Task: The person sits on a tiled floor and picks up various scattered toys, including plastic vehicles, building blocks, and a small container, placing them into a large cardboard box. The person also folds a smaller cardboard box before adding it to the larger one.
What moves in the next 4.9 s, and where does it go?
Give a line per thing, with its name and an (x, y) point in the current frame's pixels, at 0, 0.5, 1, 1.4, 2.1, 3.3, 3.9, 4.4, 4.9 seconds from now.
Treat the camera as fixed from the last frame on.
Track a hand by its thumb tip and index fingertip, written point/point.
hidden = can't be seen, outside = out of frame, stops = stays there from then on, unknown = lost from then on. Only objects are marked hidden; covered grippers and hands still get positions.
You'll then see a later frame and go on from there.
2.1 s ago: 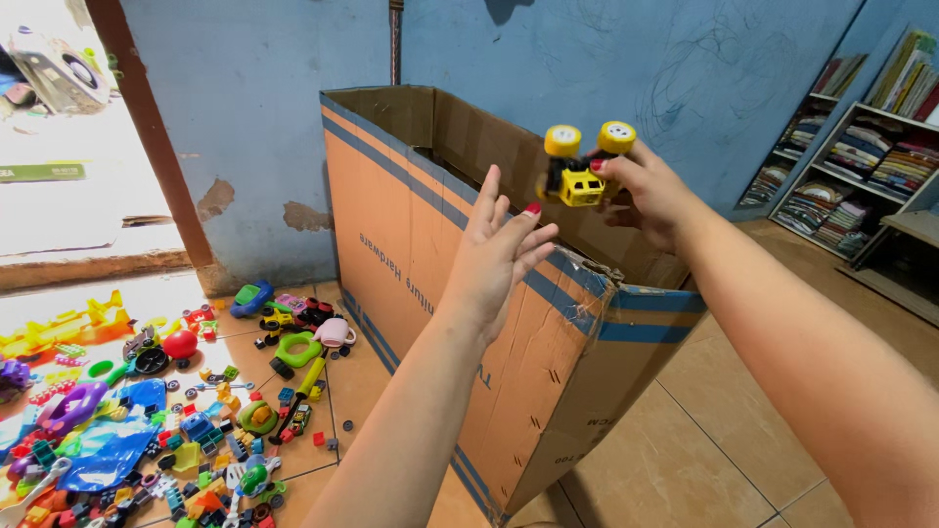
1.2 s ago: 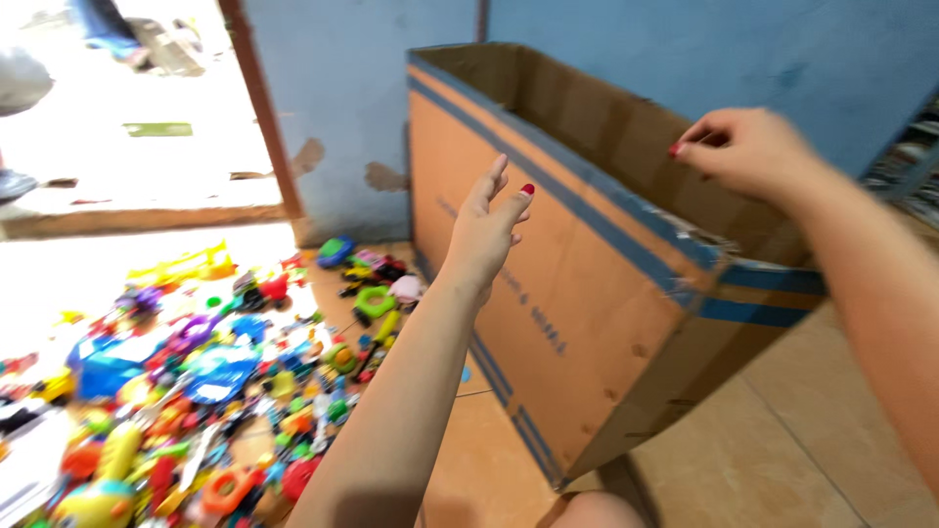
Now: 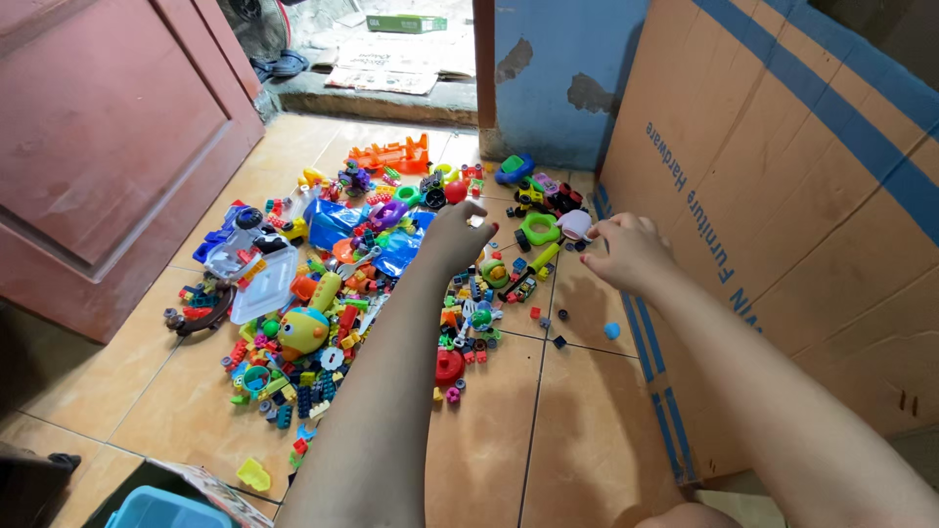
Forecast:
lime green flower-shaped ring: (540, 229) (540, 229) (540, 229) (540, 229) (550, 249) outside outside hidden hidden
pale pink toy cup: (575, 224) (575, 224) (575, 224) (578, 220) (575, 250) outside hidden hidden hidden
left hand: (493, 227)/(479, 215) (503, 257)/(492, 227) (522, 256)/(507, 227) (513, 261)/(500, 234) (543, 264)/(549, 234) outside outside (931, 73)/(903, 111) (690, 136)/(679, 116)
right hand: (583, 260)/(591, 237) (576, 265)/(584, 240) (560, 251)/(562, 221) (555, 253)/(553, 235) (560, 274)/(560, 257) outside outside outside outside

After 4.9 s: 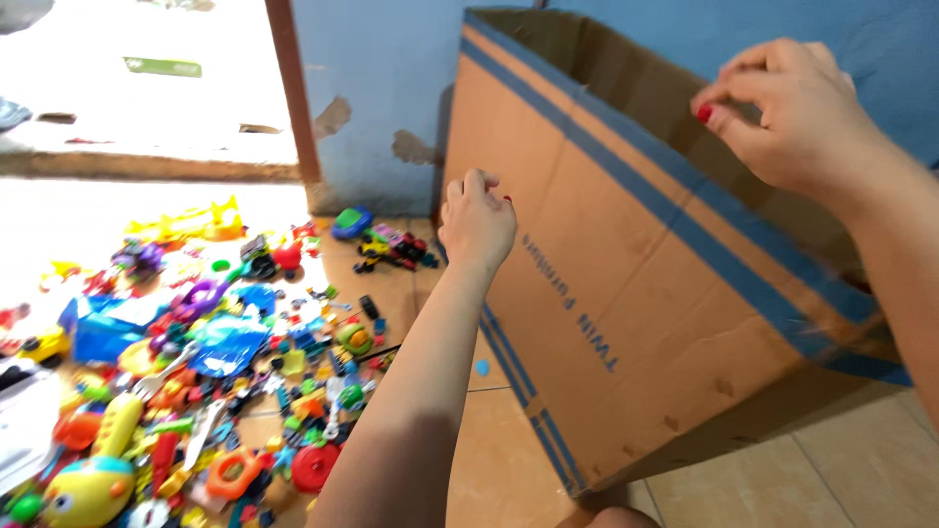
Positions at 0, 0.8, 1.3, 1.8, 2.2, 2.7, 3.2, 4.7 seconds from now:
black toy car with red wheels: (408, 249) (408, 249) (408, 249) (406, 262) (405, 279) (404, 243) (536, 102) hidden
round green and orange toy car: (354, 339) hidden hidden (353, 337) (357, 331) (358, 302) (454, 202) (830, 174)
left hand: (503, 201)/(490, 183) (350, 324)/(327, 306) (361, 359)/(352, 331) (363, 354)/(345, 327) (367, 350)/(349, 324) (371, 313)/(349, 291) (477, 201)/(439, 186) (838, 151)/(802, 139)
right hand: (701, 121)/(708, 116) (439, 288)/(433, 260) (412, 292)/(413, 264) (411, 281)/(414, 248) (412, 290)/(421, 271) (414, 252)/(419, 233) (548, 113)/(561, 81) outside

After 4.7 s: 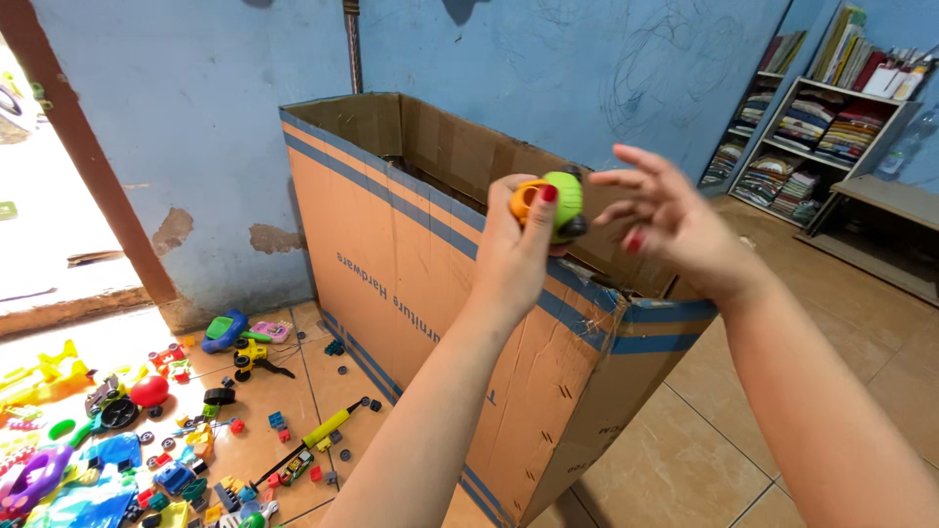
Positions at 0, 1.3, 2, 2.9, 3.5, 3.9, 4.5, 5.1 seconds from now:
round red toy lid: outside outside outside outside outside (148, 518) (270, 156) (506, 136)
green and white toy figure car: (252, 521) (252, 521) (252, 521) outside (232, 518) (213, 446) (410, 147) (611, 174)
left hand: (546, 190)/(538, 181) (447, 228)/(434, 204) (78, 513)/(59, 494) outside outside (179, 519)/outside (294, 173)/(252, 147) (534, 157)/(490, 115)
right hand: (631, 231)/(619, 153) (547, 230)/(555, 226) (323, 436)/(312, 404) outside outside/(217, 507) (206, 466)/(191, 427) (393, 186)/(398, 115) (598, 177)/(617, 139)

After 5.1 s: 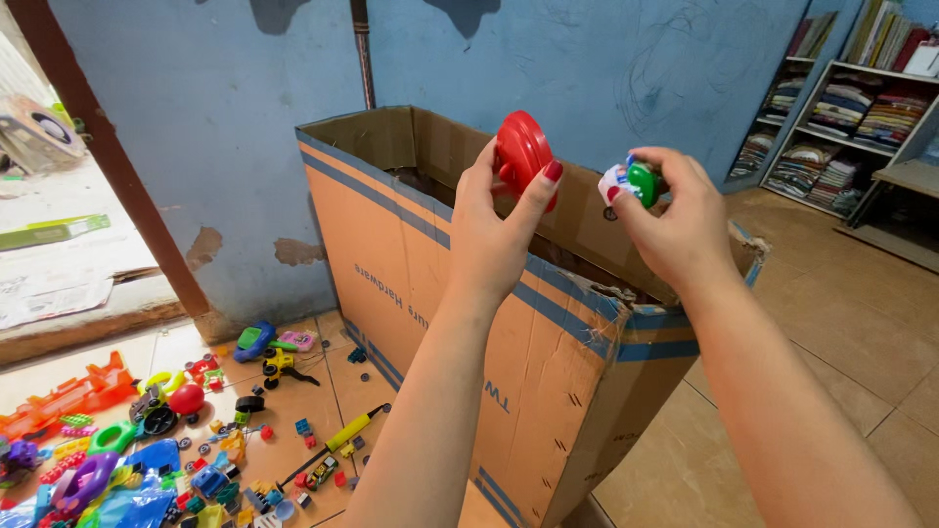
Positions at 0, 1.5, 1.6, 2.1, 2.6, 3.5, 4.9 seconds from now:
yellow and black hand pump: (348, 433) (348, 433) (348, 433) (348, 433) (357, 455) (346, 375) (336, 404)
yellow toy excavator with black arm: (279, 361) (279, 361) (279, 361) (279, 361) (279, 361) (279, 361) (287, 413)
left hand: (552, 176)/(509, 136) (385, 263)/(372, 256) (354, 287)/(339, 280) (265, 396)/(252, 390) (290, 461)/(279, 452) (296, 452)/(271, 436) (265, 416)/(280, 414)
right hand: (618, 189)/(634, 151) (538, 228)/(539, 207) (495, 250)/(489, 218) (347, 376)/(343, 350) (361, 448)/(352, 433) (324, 380)/(330, 368) (295, 428)/(302, 414)

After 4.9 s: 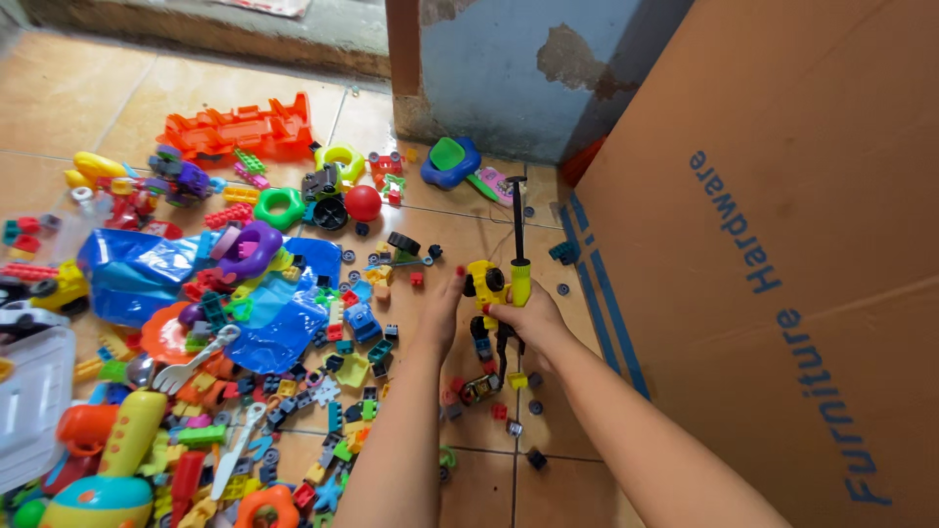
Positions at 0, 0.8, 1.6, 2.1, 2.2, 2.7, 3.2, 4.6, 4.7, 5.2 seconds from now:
yellow and black hand pump: (521, 282) (367, 404) outside outside outside outside outside outside stops
yellow toy excavator with black arm: (486, 283) outside hidden hidden hidden hidden hidden outside outside outside
yellow giraffe toy microphone: (106, 502) (106, 502) (106, 502) (106, 502) (106, 502) (106, 502) (106, 502) (113, 490) (108, 493) (140, 479)
left hand: (461, 273)/(470, 272) outside unknown
right hand: (490, 310)/(500, 294) (352, 409)/(429, 252) outside outside outside outside outside (158, 507)/(137, 452) (151, 500)/(115, 451) (180, 431)/(131, 422)

